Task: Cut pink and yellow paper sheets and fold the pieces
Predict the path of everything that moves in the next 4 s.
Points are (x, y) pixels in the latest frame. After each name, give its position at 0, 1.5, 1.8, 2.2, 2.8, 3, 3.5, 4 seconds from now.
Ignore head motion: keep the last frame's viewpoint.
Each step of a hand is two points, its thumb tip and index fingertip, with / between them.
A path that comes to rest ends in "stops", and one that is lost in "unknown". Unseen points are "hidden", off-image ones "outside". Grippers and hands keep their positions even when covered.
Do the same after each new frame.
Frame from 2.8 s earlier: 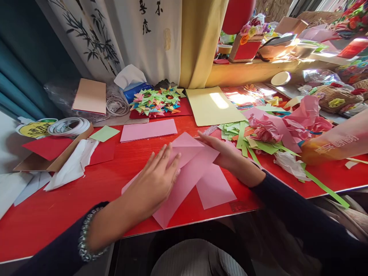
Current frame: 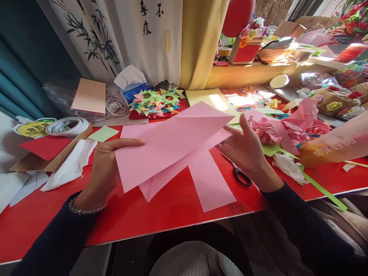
large folded pink paper sheet: (173, 147) (190, 184) (193, 181) (193, 187) (192, 198) (191, 201) (194, 211) (203, 204)
right hand: (234, 117)/(212, 122) (188, 127)/(184, 126) (202, 128)/(195, 140) (187, 148)/(189, 141) (188, 151)/(185, 158) (187, 154)/(184, 161) (190, 151)/(196, 167) (196, 146)/(212, 163)

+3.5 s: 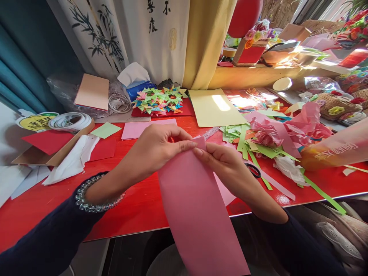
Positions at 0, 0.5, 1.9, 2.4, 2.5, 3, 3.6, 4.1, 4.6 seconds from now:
large folded pink paper sheet: (199, 209) (207, 202) (204, 194) (203, 201) (207, 203) (200, 198) (185, 144) (196, 130) (190, 181)
left hand: (198, 142)/(196, 149) (189, 150)/(178, 158) (175, 148)/(158, 119) (175, 145)/(169, 146) (172, 143)/(169, 145) (163, 137)/(164, 137) (175, 148)/(171, 149) (177, 154)/(174, 158) (143, 133)/(149, 130)
right hand: (195, 150)/(201, 166) (201, 144)/(216, 162) (216, 144)/(227, 168) (212, 140)/(217, 161) (209, 136)/(209, 146) (157, 133)/(158, 140) (169, 89)/(177, 103) (194, 73)/(205, 85) unknown

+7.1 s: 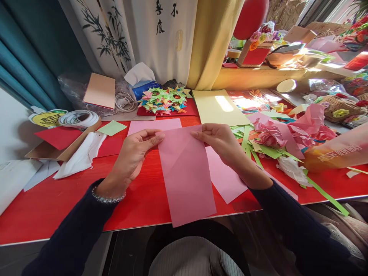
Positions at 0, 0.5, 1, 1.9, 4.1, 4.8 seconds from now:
large folded pink paper sheet: (186, 175) (186, 178) (178, 171) (181, 178) hidden (162, 192)
left hand: (166, 137)/(163, 132) (169, 138)/(164, 141) (167, 138)/(163, 145) unknown
right hand: (191, 131)/(204, 141) (186, 130)/(188, 121) (160, 121)/(162, 127) (157, 138)/(159, 142) (206, 173)/(196, 164) (191, 170)/(192, 169)

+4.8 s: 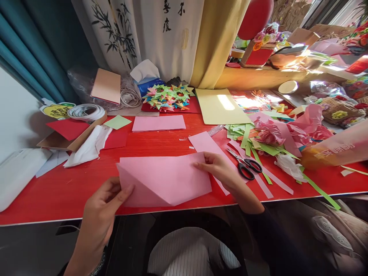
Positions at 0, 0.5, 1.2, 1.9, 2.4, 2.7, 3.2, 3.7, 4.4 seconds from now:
large folded pink paper sheet: (166, 180) (169, 176) (174, 177) (172, 180) (173, 180) (174, 179) (173, 179) (178, 182) (178, 184)
left hand: (131, 185)/(128, 177) (138, 170)/(134, 165) (143, 168)/(140, 166) (140, 169)/(138, 167) (138, 169)/(136, 167) (139, 169)/(136, 168) (140, 169)/(138, 168) (145, 172)/(143, 166) (145, 182)/(142, 167)
right hand: (193, 162)/(194, 161) (202, 161)/(202, 157) (207, 159)/(206, 162) (207, 160)/(219, 173) (206, 161)/(209, 169) (206, 161)/(206, 166) (206, 161)/(204, 161) (204, 163)/(207, 171) (202, 165)/(206, 172)

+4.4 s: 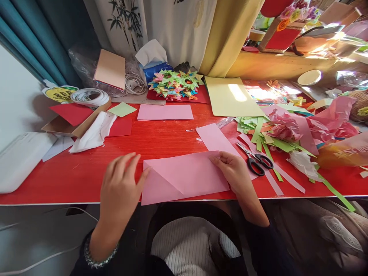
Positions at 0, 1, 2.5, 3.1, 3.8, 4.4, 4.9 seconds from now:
left hand: (150, 173)/(147, 157) (147, 161)/(144, 159) (151, 163)/(150, 171) (153, 162)/(150, 168) (159, 208)/(164, 197) (138, 208)/(149, 200) (141, 205)/(147, 198)
right hand: (210, 158)/(213, 165) (216, 155)/(223, 165) (188, 196)/(176, 180) (166, 215)/(163, 189) (169, 213)/(164, 188) (171, 211)/(165, 189) (192, 211)/(184, 191)

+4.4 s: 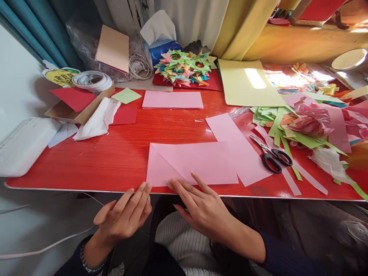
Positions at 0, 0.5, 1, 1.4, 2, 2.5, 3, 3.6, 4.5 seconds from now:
large folded pink paper sheet: (191, 163) (190, 164) (189, 164) (188, 163) (188, 162) (195, 177) (192, 177) (201, 175) (190, 185)
left hand: (143, 198)/(154, 191) (146, 195)/(152, 189) (145, 195)/(152, 188) (147, 192)/(154, 187) (147, 191)/(153, 185) (148, 181)/(145, 172) (161, 156)/(151, 138) (155, 153)/(148, 141) (186, 148)/(187, 148)
right hand: (177, 203)/(171, 182) (199, 205)/(191, 185) (226, 200)/(227, 179) (220, 205)/(218, 184) (236, 197)/(237, 173) (244, 196)/(240, 177) (227, 203)/(225, 184) (244, 180)/(233, 170) (182, 133)/(185, 140)

